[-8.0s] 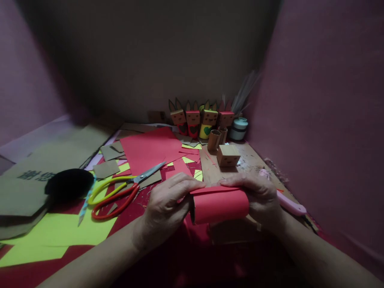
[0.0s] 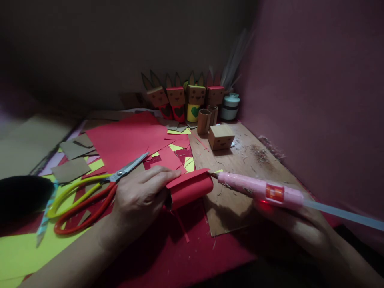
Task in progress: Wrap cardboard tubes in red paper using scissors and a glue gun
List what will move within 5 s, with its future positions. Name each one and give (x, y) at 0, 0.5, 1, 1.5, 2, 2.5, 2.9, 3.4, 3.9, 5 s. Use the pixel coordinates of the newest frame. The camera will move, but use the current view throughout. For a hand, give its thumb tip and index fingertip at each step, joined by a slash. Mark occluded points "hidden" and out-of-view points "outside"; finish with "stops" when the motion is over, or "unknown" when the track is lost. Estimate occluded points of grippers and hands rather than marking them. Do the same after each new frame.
cardboard tube wrapped in red paper: (190, 189) (187, 185) (187, 188) (191, 194) (196, 198) (197, 200) (198, 202) (200, 204) (204, 208) (191, 187)
pink hot glue gun: (264, 190) (273, 163) (271, 167) stops
left hand: (164, 179)/(180, 179) (157, 179)/(176, 175) (164, 178)/(180, 173) (175, 183)/(190, 182) (175, 186)/(190, 183) (180, 189)/(194, 187) (177, 189)/(192, 186) (178, 189)/(196, 189) (179, 194)/(198, 194) (160, 194)/(180, 193)
right hand: (258, 208)/(235, 183) (276, 172)/(269, 159) (250, 165)/(237, 154) (202, 184)/(190, 173) (206, 183)/(197, 175) (208, 185)/(203, 182) (216, 182)/(207, 189) (217, 186)/(210, 193) (211, 192)/(198, 193) (207, 170)/(213, 185)

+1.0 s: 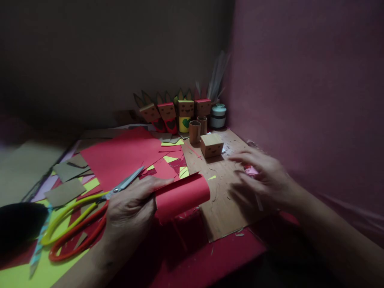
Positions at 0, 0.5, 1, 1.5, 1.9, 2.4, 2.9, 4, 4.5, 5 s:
cardboard tube wrapped in red paper: (182, 198) (186, 204) (190, 206) (192, 209) (193, 210) (195, 212) (198, 215) (185, 196) (186, 173) (187, 180)
left hand: (160, 191)/(174, 185) (170, 195)/(183, 192) (170, 197)/(184, 193) (176, 200)/(188, 197) (173, 200)/(186, 196) (174, 200)/(190, 198) (175, 205)/(191, 202) (157, 207)/(176, 203) (172, 180)/(176, 182) unknown
right hand: (239, 170)/(227, 161) (196, 192)/(183, 183) (200, 191)/(190, 184) (201, 193)/(196, 191) (208, 190)/(200, 197) (209, 193)/(203, 200) (204, 199)/(191, 201) (199, 179)/(206, 192) (198, 178)/(190, 174) (189, 186)/(183, 177)

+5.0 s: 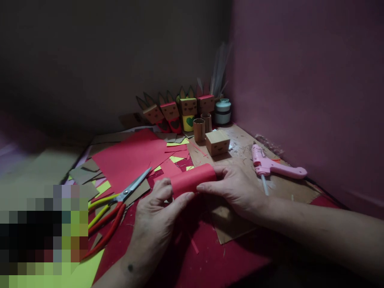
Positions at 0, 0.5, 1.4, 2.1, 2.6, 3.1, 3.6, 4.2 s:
cardboard tube wrapped in red paper: (193, 180) (186, 181) (193, 174) (198, 173) (182, 174) (194, 179) (193, 181) (202, 192)
right hand: (195, 186)/(188, 177) (210, 194)/(192, 187) (203, 189)/(192, 171) (205, 180)/(201, 171) (213, 187)/(202, 171) (201, 185)/(190, 181) (205, 185)/(196, 179) (204, 211)/(192, 157)

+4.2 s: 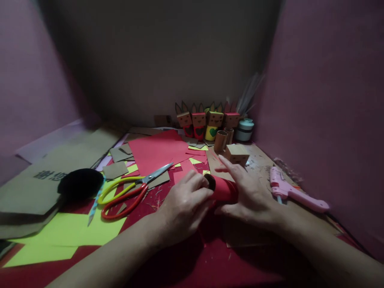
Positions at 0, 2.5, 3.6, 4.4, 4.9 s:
scissors with red and yellow handles: (144, 181) hidden (180, 206) (176, 209) (171, 209)
cardboard tube wrapped in red paper: (220, 190) (228, 180) (229, 178) (224, 184) (227, 181)
right hand: (217, 210)/(217, 158) (224, 207)/(222, 188) (222, 202)/(218, 178) (226, 210)/(214, 180) (223, 207)/(214, 175)

